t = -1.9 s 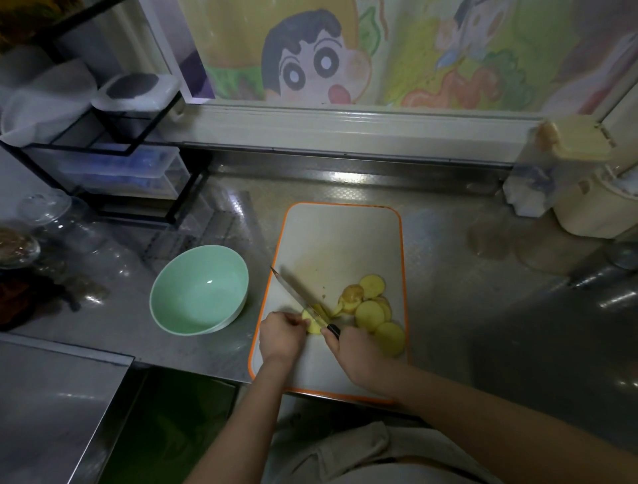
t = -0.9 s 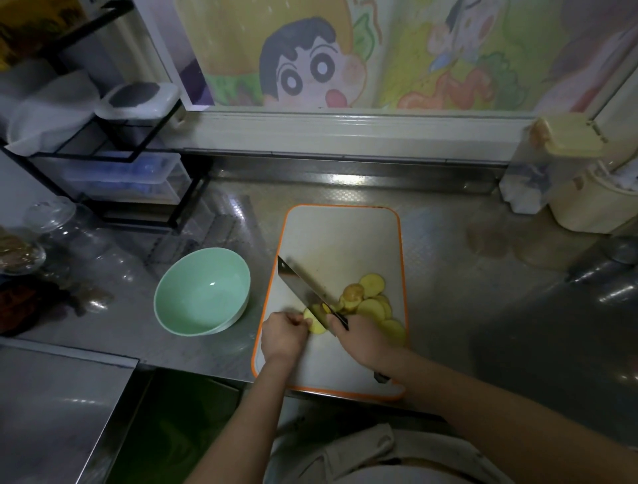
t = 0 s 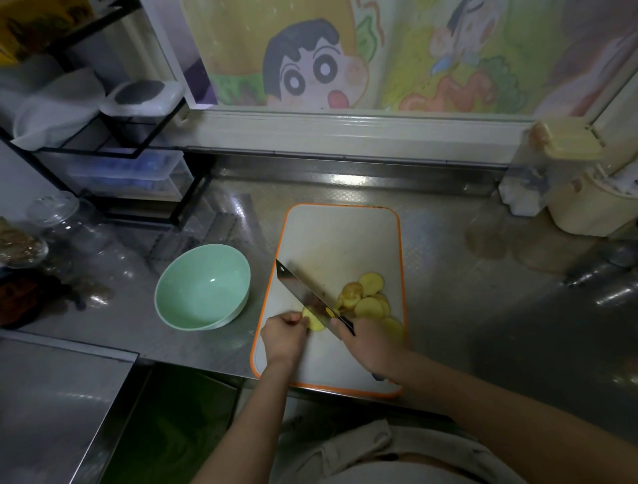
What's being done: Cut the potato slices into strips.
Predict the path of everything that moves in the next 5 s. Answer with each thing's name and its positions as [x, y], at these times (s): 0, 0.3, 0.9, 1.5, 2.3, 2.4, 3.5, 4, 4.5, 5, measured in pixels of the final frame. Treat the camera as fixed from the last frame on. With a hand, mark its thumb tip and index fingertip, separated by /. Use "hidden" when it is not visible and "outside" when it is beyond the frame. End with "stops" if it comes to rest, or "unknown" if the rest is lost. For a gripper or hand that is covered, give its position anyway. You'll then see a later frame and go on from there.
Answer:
right hand: [333, 319]/[355, 343] [328, 318]/[344, 339] [353, 319]/[337, 286] [323, 324]/[338, 339] [323, 321]/[338, 340] [324, 321]/[339, 341] [327, 314]/[338, 319] [343, 324]/[336, 302] [317, 327]/[331, 324] [320, 322]/[342, 340]

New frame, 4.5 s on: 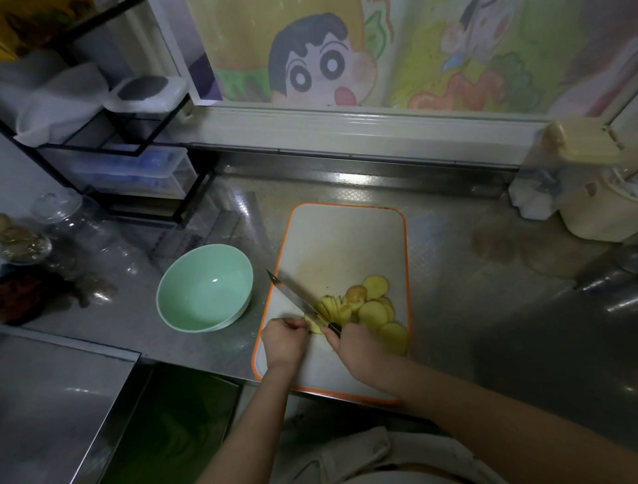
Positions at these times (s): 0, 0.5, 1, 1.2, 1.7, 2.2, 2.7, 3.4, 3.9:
right hand: [320, 331]/[333, 328] [323, 326]/[345, 345] [331, 319]/[339, 337] [334, 317]/[340, 336] [322, 321]/[337, 341] [313, 317]/[337, 325] [329, 317]/[344, 322] [323, 327]/[352, 344] [319, 328]/[347, 343]

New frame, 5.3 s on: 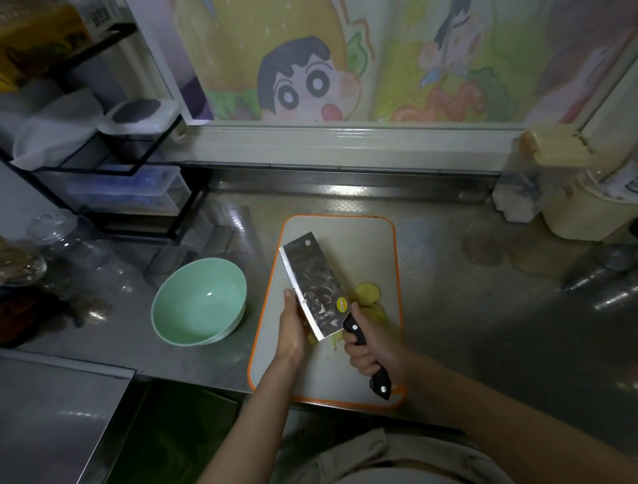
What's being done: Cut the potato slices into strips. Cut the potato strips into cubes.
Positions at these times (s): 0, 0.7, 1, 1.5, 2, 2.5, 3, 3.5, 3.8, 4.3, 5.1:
cleaver with black handle: [319, 294] [325, 298] [343, 291] [330, 297] [321, 320] [332, 335] [338, 326] [348, 290] [352, 292] [349, 294] [350, 298]
bunch of yellow potato slices and strips: [315, 339] [315, 339] [325, 322] [326, 324] [332, 322] [326, 313] [317, 341] [332, 322] stops
left hand: [288, 288]/[321, 292] [315, 307]/[324, 312] [306, 309]/[308, 302] [286, 270]/[288, 267] [341, 320]/[340, 295] [328, 313]/[330, 302] [275, 273]/[274, 274] [312, 302]/[296, 303] [346, 321]/[317, 301] [317, 321]/[321, 296] [333, 326]/[330, 312]
right hand: [348, 303]/[354, 338] [352, 306]/[355, 342] [366, 297]/[369, 334] [355, 317]/[365, 325] [347, 343]/[369, 335] [351, 358]/[379, 354] [362, 341]/[377, 332] [367, 313]/[380, 336] [372, 317]/[382, 343] [368, 318]/[380, 343] [367, 323]/[384, 351]

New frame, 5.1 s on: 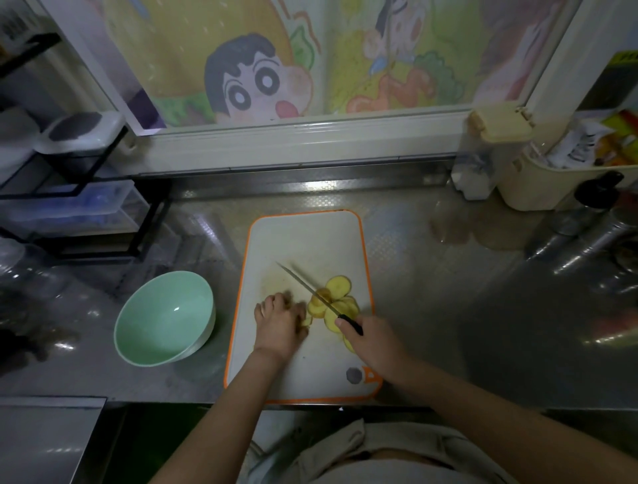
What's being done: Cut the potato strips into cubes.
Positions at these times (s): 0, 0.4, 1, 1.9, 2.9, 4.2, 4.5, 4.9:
cleaver with black handle: [317, 294] [308, 298] [300, 304] [311, 301] [296, 299] [289, 300] [300, 298] [290, 306]
bunch of yellow potato slices and strips: [300, 317] [282, 325] [281, 326] [291, 323] [277, 321] stops
left hand: [307, 325]/[303, 311] [283, 341]/[265, 320] [261, 350]/[266, 328] [298, 320]/[301, 304] [262, 332]/[268, 313] [270, 319]/[270, 303] [288, 341]/[278, 328] [286, 326]/[279, 309]
right hand: [336, 317]/[355, 342] [328, 320]/[333, 349] [319, 331]/[333, 360] [329, 321]/[342, 351] [307, 332]/[317, 356] [301, 334]/[309, 360] [314, 331]/[320, 357] [303, 337]/[312, 367]

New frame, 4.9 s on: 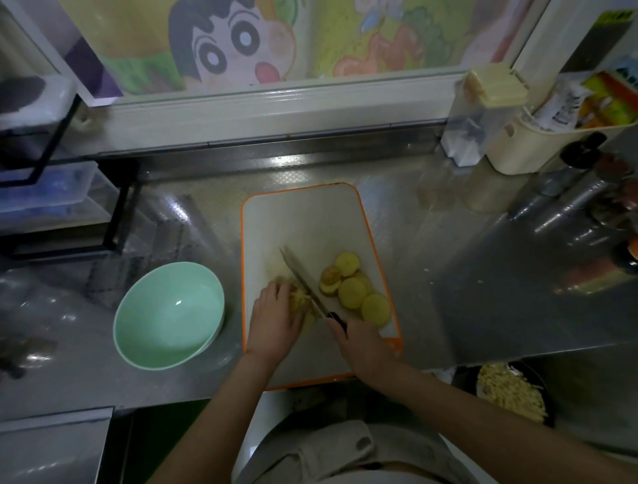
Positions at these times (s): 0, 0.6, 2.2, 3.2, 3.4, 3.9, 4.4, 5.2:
cleaver with black handle: [308, 287] [310, 284] [301, 277] [296, 284] [294, 282] [296, 279] [298, 263] [302, 287]
bunch of yellow potato slices and strips: [300, 303] [304, 310] [306, 305] [306, 312] [306, 313] [307, 310] [303, 308] [306, 315]
left hand: [301, 308]/[292, 292] [320, 325]/[287, 278] [292, 295]/[293, 288] [296, 308]/[298, 300] [295, 309]/[298, 301] [296, 307]/[296, 302] [288, 295]/[284, 281] [287, 300]/[291, 293]
right hand: [326, 318]/[338, 346] [325, 316]/[337, 342] [324, 303]/[342, 329] [321, 315]/[325, 303] [317, 308]/[331, 323] [318, 303]/[328, 312] [320, 290]/[335, 313] [324, 304]/[339, 323]

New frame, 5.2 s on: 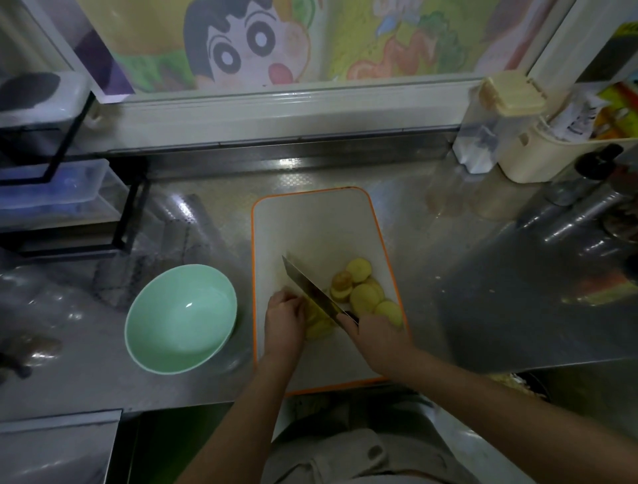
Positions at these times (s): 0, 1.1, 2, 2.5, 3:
cleaver with black handle: [315, 293] [312, 294] [308, 293] [309, 283] [311, 280]
right hand: [338, 311]/[352, 331] [350, 325]/[351, 311] [349, 321]/[346, 302] [334, 301]/[341, 318] [334, 302]/[354, 322]

